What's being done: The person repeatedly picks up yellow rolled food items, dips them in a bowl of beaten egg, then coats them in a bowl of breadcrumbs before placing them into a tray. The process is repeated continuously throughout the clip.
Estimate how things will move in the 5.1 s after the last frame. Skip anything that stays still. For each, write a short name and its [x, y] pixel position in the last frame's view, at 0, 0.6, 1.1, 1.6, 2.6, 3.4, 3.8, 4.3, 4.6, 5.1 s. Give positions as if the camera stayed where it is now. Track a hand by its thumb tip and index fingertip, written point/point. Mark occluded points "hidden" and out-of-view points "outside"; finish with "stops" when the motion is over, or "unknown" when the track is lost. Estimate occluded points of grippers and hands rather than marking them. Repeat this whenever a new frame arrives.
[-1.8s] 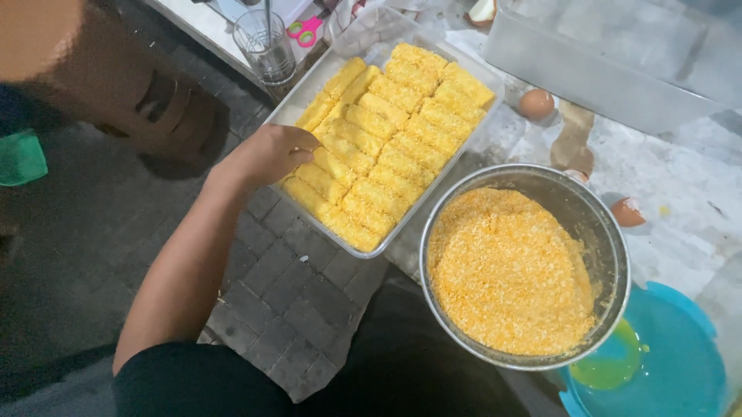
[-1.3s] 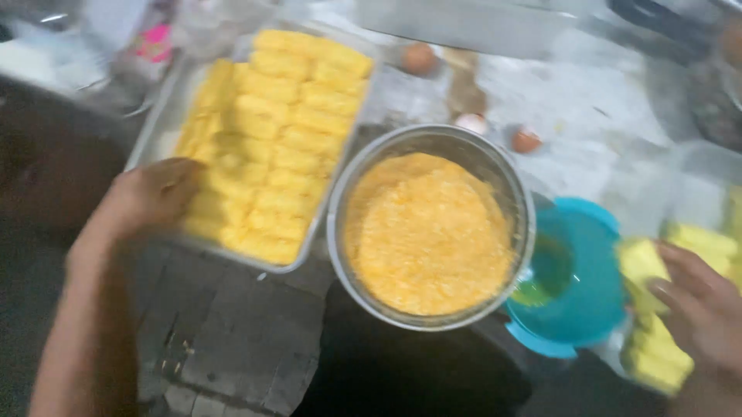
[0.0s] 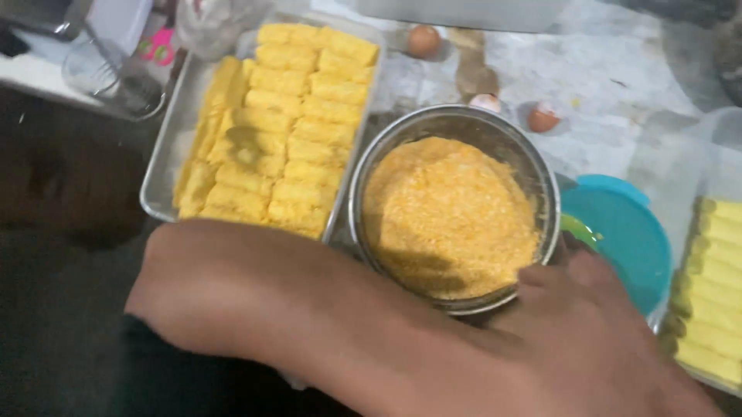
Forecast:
yellow rolled snack: hidden hidden [568, 226] [544, 257] [550, 257] [568, 255] [643, 273] [649, 255] [645, 251] [642, 248]
left hand: [580, 370]/[577, 355] [499, 270]/[503, 277] [543, 190]/[527, 191] [537, 192]/[518, 193] [537, 195]/[522, 195] [537, 194]/[521, 190] [535, 181]/[516, 180] [524, 171]/[506, 169] [529, 172]/[509, 170] [536, 169]/[521, 165]
right hand: [556, 262]/[545, 254] [564, 281]/[556, 242] [584, 260]/[580, 243] [575, 279]/[578, 276] [564, 271]/[564, 267] [566, 268]/[558, 246] [687, 279]/[676, 253] [641, 294]/[666, 251] [648, 280]/[656, 249] [708, 281]/[652, 246]

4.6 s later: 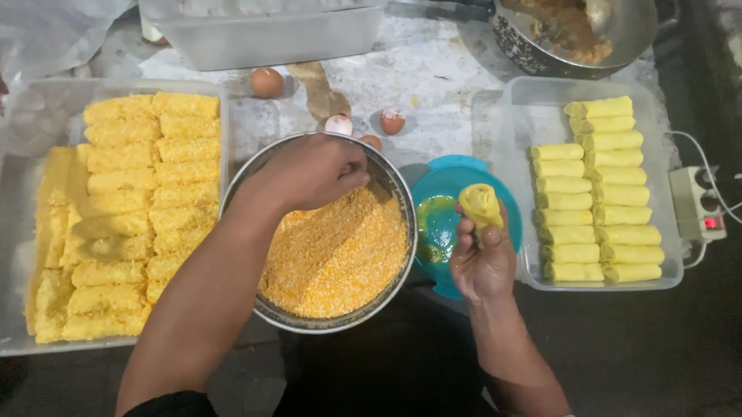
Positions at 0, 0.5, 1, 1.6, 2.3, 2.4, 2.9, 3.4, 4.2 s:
yellow rolled snack: [482, 210] [483, 207] [487, 214] [331, 202] [328, 208] [328, 208] [328, 208] [346, 217] hidden
left hand: [366, 177]/[353, 180] [369, 173]/[361, 173] [349, 179]/[343, 171] [331, 287]/[274, 241] [274, 290]/[267, 260] [294, 281]/[288, 248] [328, 288]/[274, 212] [346, 232]/[304, 165] [337, 250]/[367, 185]
right hand: [490, 232]/[490, 205] [530, 217]/[491, 203] [512, 217]/[498, 209] [361, 220]/[346, 211] [477, 231]/[478, 220] [478, 234]/[473, 224] [453, 244]/[447, 227] [447, 251]/[441, 231] [501, 239]/[498, 230]

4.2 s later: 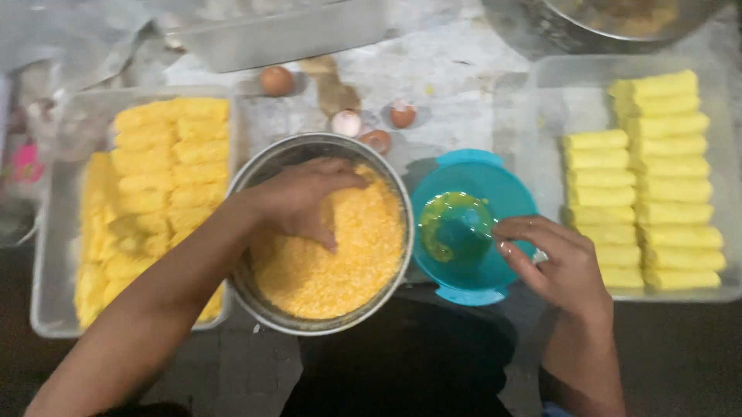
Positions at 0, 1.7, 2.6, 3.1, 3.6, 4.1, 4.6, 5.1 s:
yellow rolled snack: hidden [108, 214] [78, 251] [84, 244] [91, 238] [97, 232] stops
yellow rolled snack: [596, 141] hidden hidden [486, 226] [428, 227] [433, 239] [438, 227] [437, 211]
left hand: [334, 250]/[367, 184] [128, 228]/[119, 220] [90, 226]/[88, 229] [103, 226]/[105, 222] [117, 177]/[98, 155] [360, 185]/[350, 186] [356, 192]/[339, 193] [349, 189]/[335, 188]

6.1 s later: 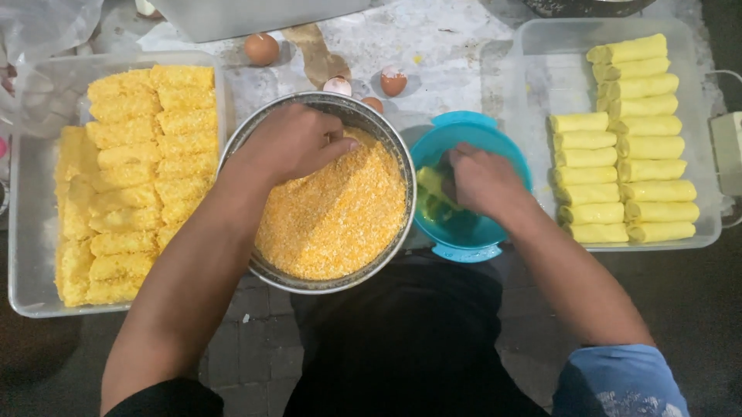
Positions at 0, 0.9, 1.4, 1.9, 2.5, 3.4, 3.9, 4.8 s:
yellow rolled snack: [434, 185] [433, 183] [435, 176] [433, 173] [441, 165] [438, 197] [471, 170] [509, 165]
left hand: [351, 144]/[335, 149] [347, 142]/[333, 148] [347, 142]/[333, 149] [343, 143]/[329, 148] [345, 144]/[331, 148] [342, 142]/[330, 147] [342, 144]/[331, 146] [337, 150]/[331, 142]
right hand: [456, 187]/[454, 170] [459, 188]/[438, 172] [468, 181]/[451, 159] [453, 182]/[438, 161] [467, 169]/[458, 160] [451, 204]/[458, 198] [458, 191]/[447, 176] [516, 161]/[501, 145]

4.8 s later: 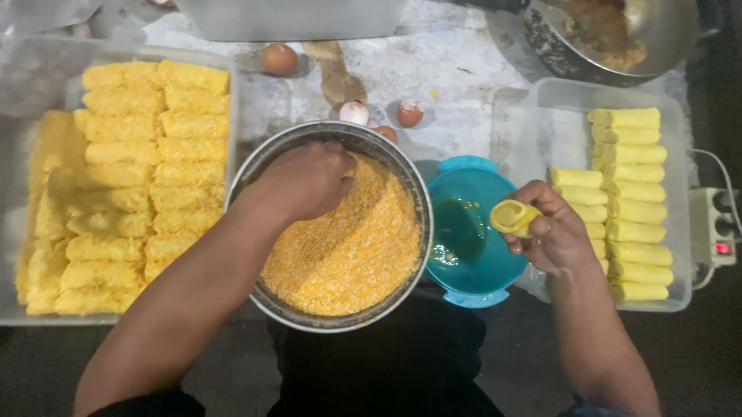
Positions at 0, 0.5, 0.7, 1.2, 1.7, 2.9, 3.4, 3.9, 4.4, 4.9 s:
yellow rolled snack: [516, 218] [339, 244] [338, 242] [371, 220] hidden [357, 198] [37, 116] [77, 124] hidden hidden
yellow rolled snack: [576, 178] [576, 178] [576, 178] [576, 178] [572, 178] hidden hidden [554, 212] [468, 221] [431, 250]
left hand: [355, 184]/[348, 173] [353, 163]/[355, 170] [373, 179]/[370, 172] [366, 262]/[393, 251] [370, 244]/[363, 205] [343, 220]/[338, 202] [33, 144]/[5, 145] [81, 138]/[64, 146] [75, 122]/[70, 121] [171, 92]/[140, 36]
right hand: [533, 225]/[518, 204] [377, 291]/[356, 284] [459, 276]/[442, 270] [510, 258]/[498, 246] [584, 184]/[585, 162] unknown

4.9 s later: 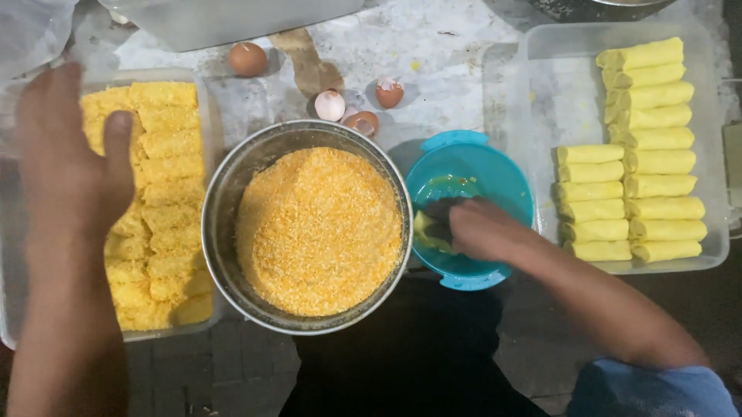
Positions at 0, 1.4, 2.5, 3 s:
yellow rolled snack: [429, 229] [425, 226] [438, 216] [427, 224]
left hand: [126, 118]/[81, 69] [333, 173]/[335, 165] stops
right hand: [457, 234]/[455, 229] [439, 248]/[440, 217] [465, 225]/[454, 214] [433, 226]/[418, 212]

